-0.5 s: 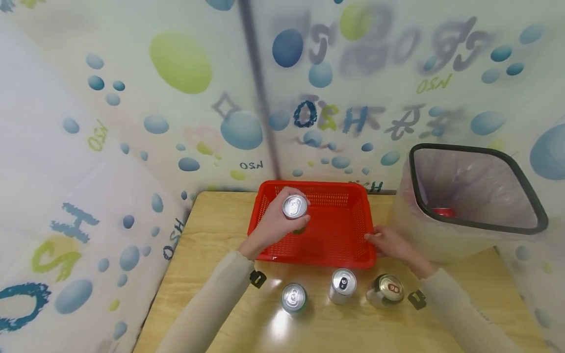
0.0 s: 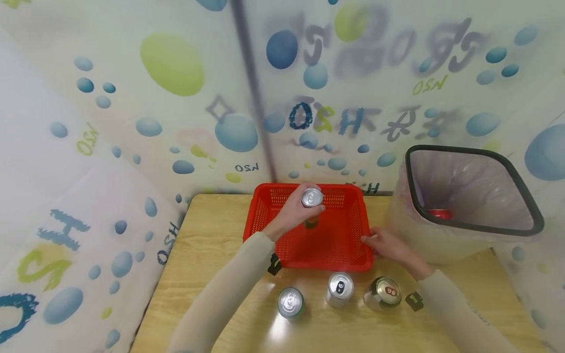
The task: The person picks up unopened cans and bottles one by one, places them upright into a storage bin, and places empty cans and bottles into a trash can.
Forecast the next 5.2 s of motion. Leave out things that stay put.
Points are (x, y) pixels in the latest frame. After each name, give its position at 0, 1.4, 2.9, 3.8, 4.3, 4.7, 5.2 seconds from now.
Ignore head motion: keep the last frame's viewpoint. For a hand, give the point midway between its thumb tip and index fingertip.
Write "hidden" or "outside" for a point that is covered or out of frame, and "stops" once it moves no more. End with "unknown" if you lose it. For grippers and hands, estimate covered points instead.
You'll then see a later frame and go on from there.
slim pinkish can with silver top: (312, 204) (334, 207) (332, 212) stops
left hand: (318, 200) (337, 206) (255, 219) (241, 231) stops
right hand: (359, 242) (357, 244) (357, 245) (373, 249) (377, 267) (376, 281) (371, 285)

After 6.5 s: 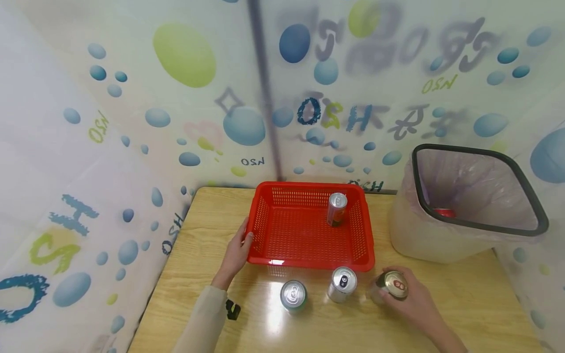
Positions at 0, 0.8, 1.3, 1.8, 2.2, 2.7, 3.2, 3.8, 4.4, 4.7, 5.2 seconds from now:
dark can with gold top and red tab: (390, 286) (402, 271) (392, 254) (370, 238) (356, 234) (344, 233) (338, 236) (337, 235) (338, 236) stops
right hand: (378, 281) (389, 266) (380, 249) (358, 235) (344, 231) (333, 231) (327, 235) (326, 234) (328, 233) (337, 223) (360, 224)

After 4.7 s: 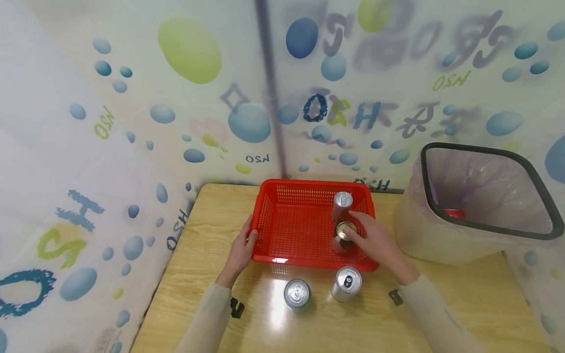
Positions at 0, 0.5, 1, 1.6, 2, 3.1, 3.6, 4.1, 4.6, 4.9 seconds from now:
left hand: (250, 222) (250, 222) (250, 222) (250, 222) (251, 222) (300, 283) (305, 295) stops
right hand: (342, 223) (365, 224) (373, 231) (367, 235) stops

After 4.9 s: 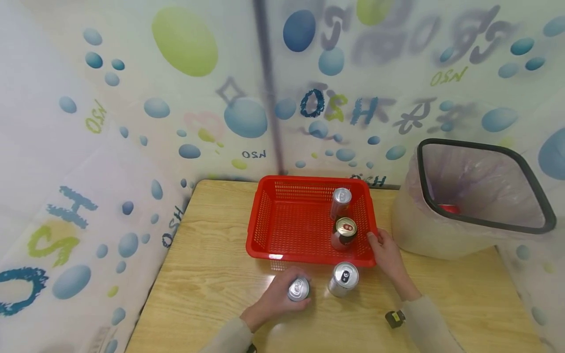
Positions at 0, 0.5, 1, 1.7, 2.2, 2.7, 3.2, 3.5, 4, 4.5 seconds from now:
green can with silver top: (298, 288) (304, 287) (306, 280) (303, 247) (304, 219) (312, 204) stops
left hand: (305, 291) (310, 290) (313, 283) (313, 246) (312, 215) (318, 199) (321, 198) (321, 197) (320, 200) (321, 204)

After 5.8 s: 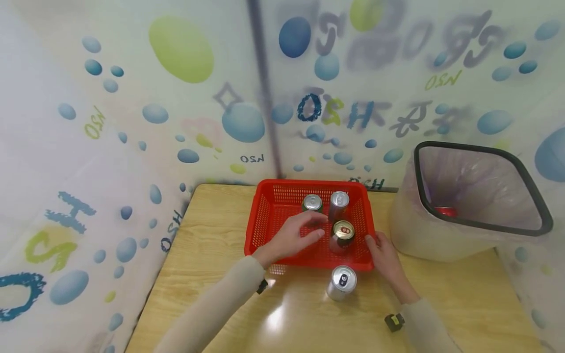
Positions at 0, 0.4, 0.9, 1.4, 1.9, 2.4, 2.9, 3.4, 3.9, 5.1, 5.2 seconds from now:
silver can with black tab: (343, 282) (343, 282) (343, 282) (342, 283) (342, 288) (343, 289) (343, 289) (343, 290) (345, 286) (321, 244) (319, 241)
left hand: (321, 225) (330, 257) (345, 280) (347, 285) (347, 292) (351, 294) (350, 295) (350, 294) (352, 289) (331, 245) (329, 241)

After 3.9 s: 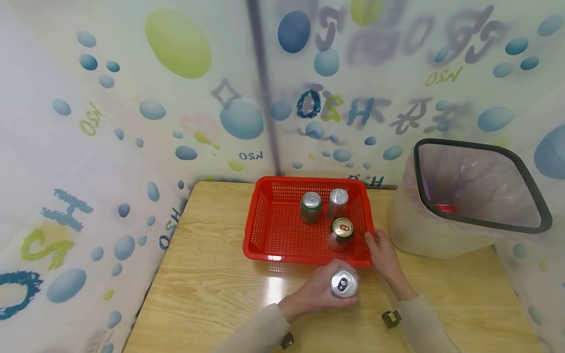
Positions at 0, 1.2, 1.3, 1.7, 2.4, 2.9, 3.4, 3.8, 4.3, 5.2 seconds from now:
silver can with black tab: (344, 283) (320, 242) (318, 239) (314, 232) (312, 227) (314, 227) (314, 228) (316, 230) (316, 229) (315, 225)
left hand: (351, 287) (330, 243) (328, 239) (323, 231) (319, 224) (320, 225) (319, 227) (321, 229) (320, 229) (320, 223)

